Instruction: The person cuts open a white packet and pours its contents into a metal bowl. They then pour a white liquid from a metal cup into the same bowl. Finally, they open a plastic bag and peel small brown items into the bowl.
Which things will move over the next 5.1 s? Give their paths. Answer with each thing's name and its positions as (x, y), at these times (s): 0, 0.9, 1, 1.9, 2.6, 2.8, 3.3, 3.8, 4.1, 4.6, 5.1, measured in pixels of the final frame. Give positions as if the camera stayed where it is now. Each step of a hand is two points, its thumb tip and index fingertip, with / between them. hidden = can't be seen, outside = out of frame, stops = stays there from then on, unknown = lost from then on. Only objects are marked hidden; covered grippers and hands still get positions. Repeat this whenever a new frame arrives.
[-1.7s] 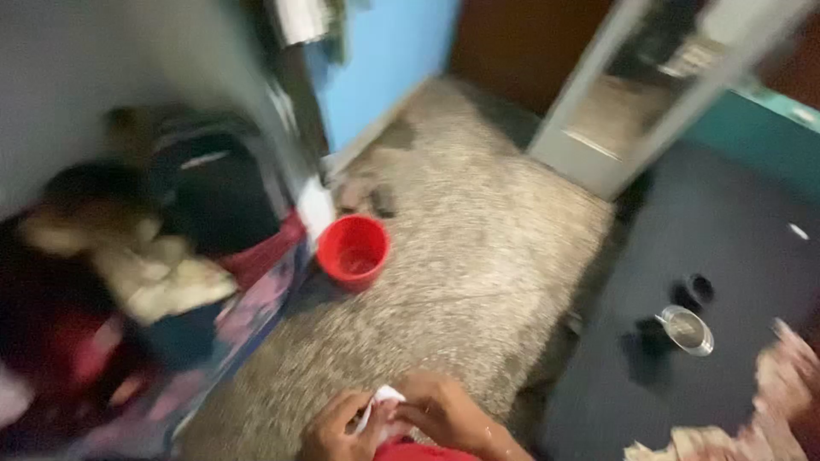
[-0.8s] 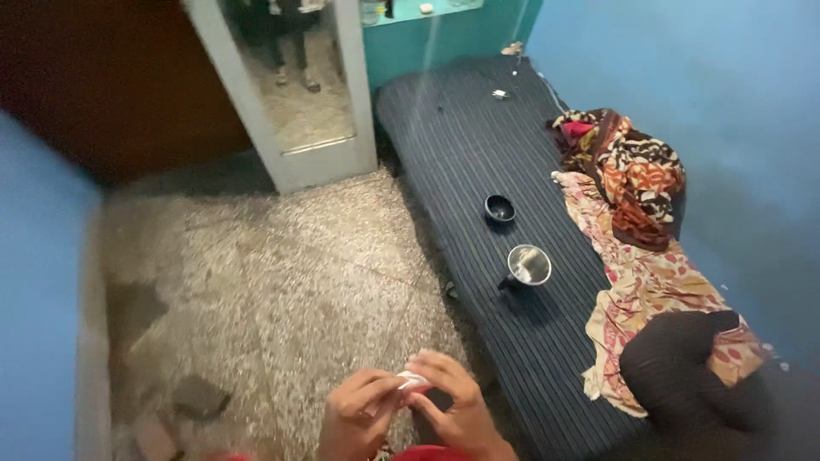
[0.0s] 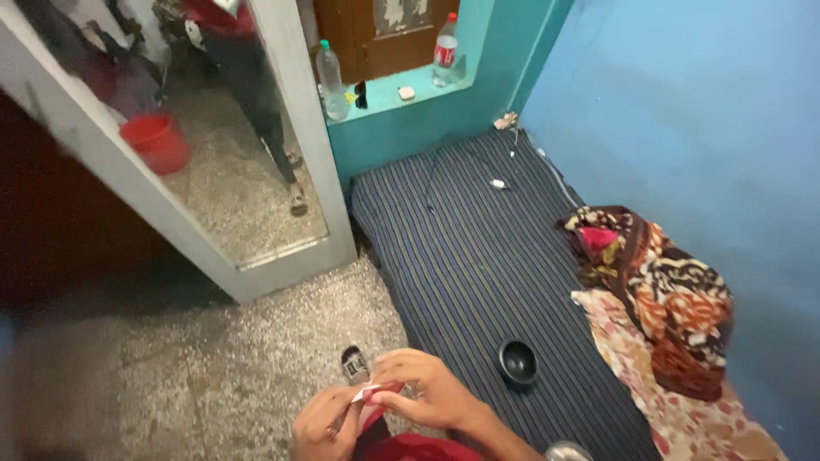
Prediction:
white and red packet: (372, 400) (367, 212) (371, 206) (372, 116) (373, 128) (376, 127) (374, 120) (373, 122) (372, 146) (366, 156) (367, 135)
clear bottle with red cap: (445, 53) (445, 53) (451, 60) (393, 75) (356, 98) stops
small white earbud case: (406, 93) (406, 93) (406, 93) (406, 93) (406, 93) (406, 93) (408, 97) (377, 100) stops
yellow-handled scissors: (350, 97) (350, 97) (350, 97) (350, 97) (350, 97) hidden hidden hidden hidden hidden (368, 81)
left hand: (360, 398)/(364, 387) (347, 225)/(354, 215) (352, 216)/(358, 206) (361, 124)/(363, 119) (367, 140)/(366, 131) (367, 139)/(367, 128) (366, 128)/(365, 123) (364, 134)/(363, 124) (367, 161)/(365, 148) (367, 170)/(364, 158) (361, 148)/(359, 138)
right hand: (380, 402)/(373, 388) (434, 79)/(461, 68) (434, 72)/(466, 61) (381, 72)/(393, 63) (347, 93)/(360, 77) (345, 91)/(358, 72) (411, 111)/(404, 97) (379, 110)/(375, 90) (360, 101)/(359, 101) (360, 115)/(362, 116) (369, 87)/(371, 82)

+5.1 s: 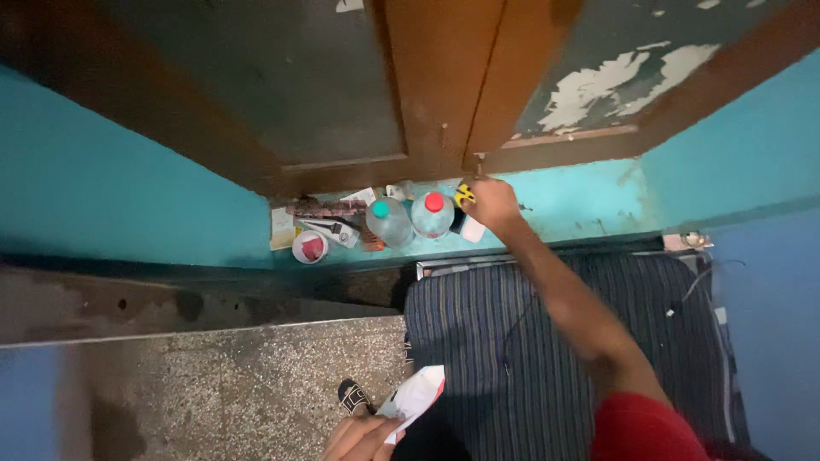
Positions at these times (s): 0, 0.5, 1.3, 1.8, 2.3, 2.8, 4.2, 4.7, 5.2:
white and red packet: (414, 398) (423, 405) outside outside outside outside (479, 325) (515, 276) (521, 281)
yellow-handled scissors: (465, 195) (533, 361) outside outside outside outside (544, 272) (550, 261) (599, 304)
steel mixer jar with black handle: hidden hidden outside outside outside outside (539, 225) (538, 210) (553, 200)
left hand: (394, 437)/(394, 421) (383, 426)/(394, 421) outside outside outside outside (453, 343)/(456, 332) (488, 292)/(496, 281) (498, 281)/(504, 276)
right hand: (464, 204)/(470, 190) (538, 365)/(531, 336) outside outside outside outside (551, 253)/(541, 255) (548, 236)/(541, 248) (579, 290)/(570, 274)

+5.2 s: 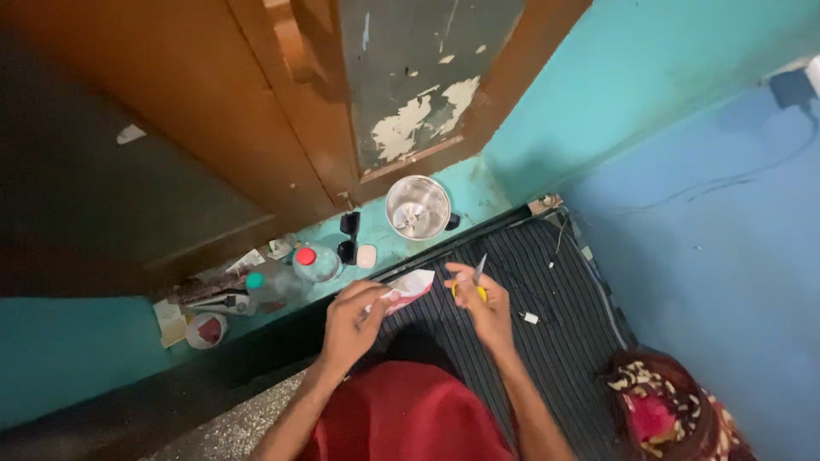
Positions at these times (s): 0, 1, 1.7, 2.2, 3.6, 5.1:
white and red packet: (405, 291) (399, 326) (387, 332) (395, 375) (381, 373) (349, 409)
yellow-handled scissors: (473, 286) (441, 343) (424, 373) (440, 370) (431, 362) (366, 262)
left hand: (386, 298)/(390, 291) (409, 345)/(411, 310) (385, 332)/(399, 323) (399, 343)/(409, 333) (393, 341)/(395, 356) (350, 394)/(354, 398)
right hand: (456, 279)/(448, 267) (415, 328)/(411, 322) (411, 358)/(399, 332) (408, 360)/(403, 336) (428, 368)/(413, 336) (365, 266)/(379, 254)

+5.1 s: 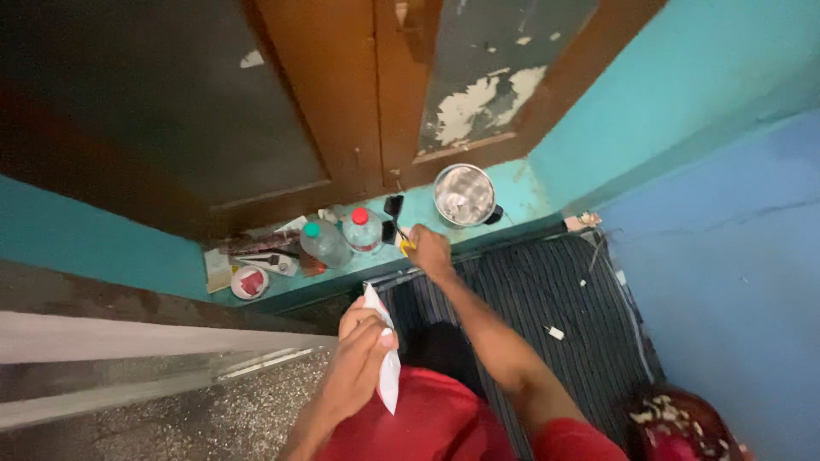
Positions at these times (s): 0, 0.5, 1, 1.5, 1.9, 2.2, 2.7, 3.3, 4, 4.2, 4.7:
white and red packet: (386, 352) (382, 356) (412, 317) (499, 287) (499, 267) (506, 248) stops
yellow-handled scissors: (405, 241) (376, 212) (370, 209) stops
left hand: (389, 338)/(391, 344) (385, 345)/(385, 349) (416, 303)/(422, 311) (513, 271)/(512, 290) (508, 249)/(526, 256) (505, 234)/(524, 225) (476, 232)/(484, 223) (471, 232)/(483, 237) stops
right hand: (402, 246)/(417, 237) (378, 219)/(380, 219) (429, 264)/(414, 266) (523, 280)/(523, 221) (510, 265)/(510, 253) (511, 249)/(506, 234) (511, 230)/(507, 224) (497, 211)/(496, 211) stops

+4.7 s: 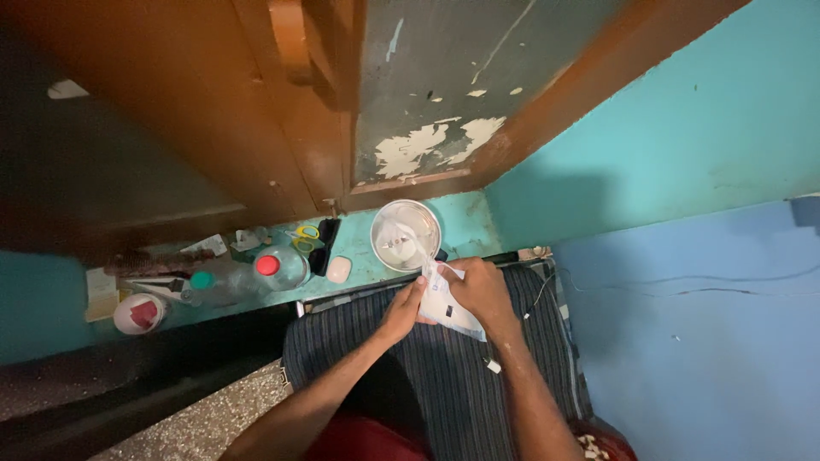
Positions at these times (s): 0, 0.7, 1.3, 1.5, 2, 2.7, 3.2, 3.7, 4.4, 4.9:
white and red packet: (446, 302) (448, 301) (448, 300) (449, 300) (448, 299) (447, 299) (439, 290) (433, 311) (389, 334) (305, 250)
clear bottle with red cap: (279, 268) (279, 268) (279, 268) (279, 268) (279, 268) (279, 268) (279, 268) (279, 268) (286, 275) (292, 281)
left hand: (419, 280)/(437, 281) (420, 279)/(438, 283) (420, 280)/(438, 284) (420, 278)/(438, 281) (421, 277)/(439, 280) (420, 277)/(438, 278) (414, 271)/(426, 274) (396, 297)/(396, 279) (301, 281)/(280, 248) (298, 297)/(296, 279)
right hand: (442, 269)/(443, 266) (443, 268)/(444, 266) (442, 268)/(443, 266) (443, 267)/(445, 264) (443, 265)/(447, 263) (442, 267)/(445, 265) (444, 270)/(444, 265) (450, 316)/(447, 306) (409, 327)/(408, 319) (323, 244)/(322, 237)

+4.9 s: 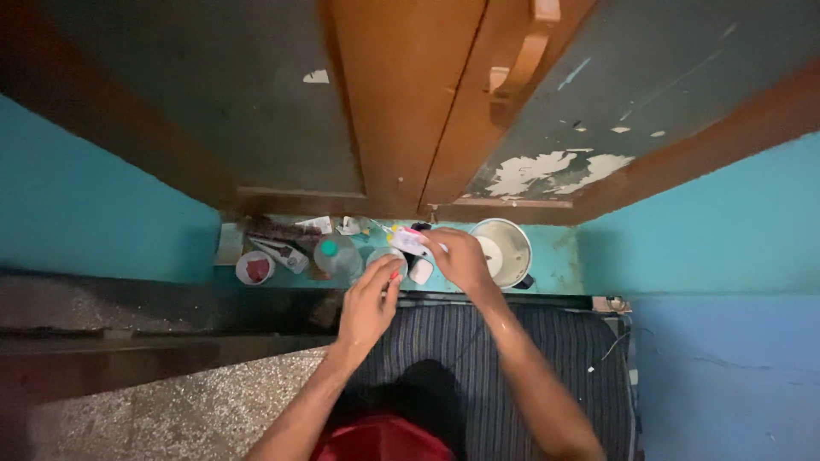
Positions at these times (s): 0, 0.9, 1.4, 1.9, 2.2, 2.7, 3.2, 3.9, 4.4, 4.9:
white and red packet: (410, 239) (368, 233) (368, 229) (388, 226) (388, 226) (388, 226) hidden hidden hidden hidden
left hand: (398, 278)/(400, 262) (390, 262)/(394, 241) (392, 263)/(384, 233) (406, 281)/(404, 256) (432, 344)/(439, 319) outside outside outside outside outside
right hand: (424, 238)/(423, 233) (373, 225)/(374, 222) (384, 231)/(378, 219) (432, 268)/(431, 259) (440, 357)/(442, 342) outside outside outside outside unknown

